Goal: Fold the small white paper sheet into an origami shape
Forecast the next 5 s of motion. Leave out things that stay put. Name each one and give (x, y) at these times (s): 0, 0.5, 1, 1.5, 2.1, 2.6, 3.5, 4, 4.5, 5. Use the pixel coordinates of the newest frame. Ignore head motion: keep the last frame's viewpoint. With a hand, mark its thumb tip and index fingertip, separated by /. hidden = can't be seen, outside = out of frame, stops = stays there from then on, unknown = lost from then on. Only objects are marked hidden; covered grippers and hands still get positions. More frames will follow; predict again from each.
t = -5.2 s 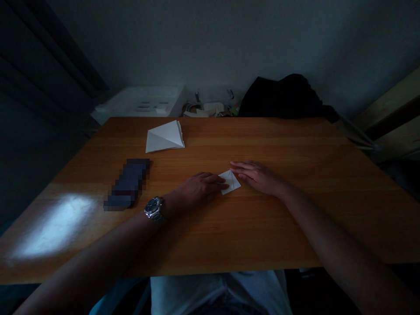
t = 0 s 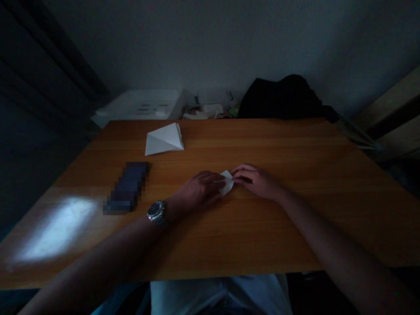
left hand: (222, 196)/(227, 186) (223, 206)/(230, 196) (224, 207)/(233, 197) (224, 205)/(231, 195) (225, 205)/(234, 195) (224, 203)/(231, 195) (224, 206)/(230, 197) stops

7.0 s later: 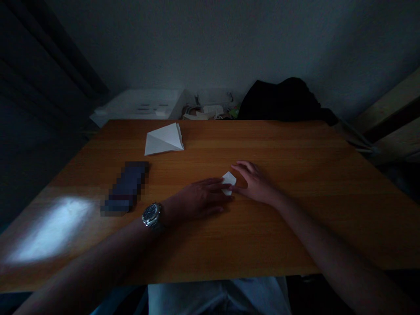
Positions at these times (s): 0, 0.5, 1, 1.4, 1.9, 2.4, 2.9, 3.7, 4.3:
left hand: (222, 211)/(234, 200) (221, 210)/(234, 199) (221, 211)/(233, 200) (223, 212)/(234, 199) (223, 212)/(234, 199) (222, 211)/(233, 199) (222, 211)/(234, 199) (221, 213)/(233, 202) (211, 207)/(227, 187)
right hand: (231, 188)/(231, 168) (231, 186)/(230, 167) (238, 175)/(230, 167) (236, 177)/(232, 166) (235, 179)/(232, 167) (234, 180)/(232, 166) (232, 183)/(232, 166) (230, 188)/(232, 166) (230, 197)/(231, 166)

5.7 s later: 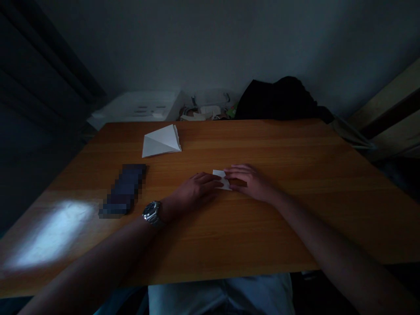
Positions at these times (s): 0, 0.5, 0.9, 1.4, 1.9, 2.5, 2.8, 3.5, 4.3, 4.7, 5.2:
small white origami paper: (221, 179) (221, 181) (221, 183) (221, 184) (220, 184) (222, 185) (226, 185) stops
left hand: (215, 195)/(223, 187) (214, 188)/(217, 184) (214, 184)/(214, 185) (217, 199)/(215, 191) (215, 185)/(214, 185) (217, 188)/(221, 186) (221, 201)/(227, 188) (222, 201)/(229, 191) stops
right hand: (229, 187)/(224, 179) (231, 188)/(224, 183) (228, 196)/(223, 187) (230, 192)/(224, 187) (229, 189)/(222, 187) (231, 185)/(226, 186) (235, 178)/(231, 180) (234, 178)/(227, 178) (237, 181)/(228, 181) (240, 185)/(231, 183) (239, 181)/(231, 181)

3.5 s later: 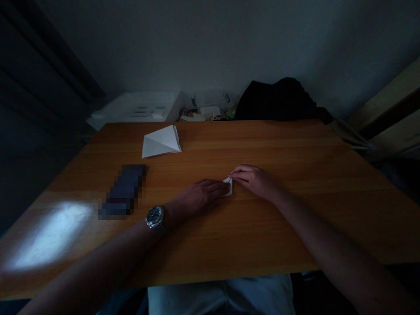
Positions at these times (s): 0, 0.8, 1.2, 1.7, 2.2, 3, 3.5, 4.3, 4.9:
right hand: (234, 179)/(227, 179) (237, 182)/(228, 181) (240, 186)/(232, 184) (239, 181)/(231, 181) (241, 180)/(232, 178) (239, 182)/(230, 178) (240, 182)/(230, 178) (242, 195)/(232, 184) (242, 197)/(232, 185)

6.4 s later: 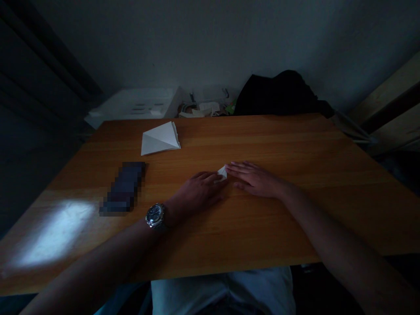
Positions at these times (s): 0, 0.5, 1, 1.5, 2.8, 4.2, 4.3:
left hand: (223, 198)/(231, 181) (219, 194)/(221, 187) (218, 187)/(220, 182) (220, 192)/(224, 183) (218, 191)/(224, 184) (217, 196)/(222, 185) (217, 195)/(221, 185)
right hand: (234, 186)/(223, 171) (234, 182)/(223, 174) (232, 183)/(225, 181) (232, 191)/(224, 182) (237, 183)/(228, 178) (238, 187)/(230, 174) (238, 188)/(230, 175)

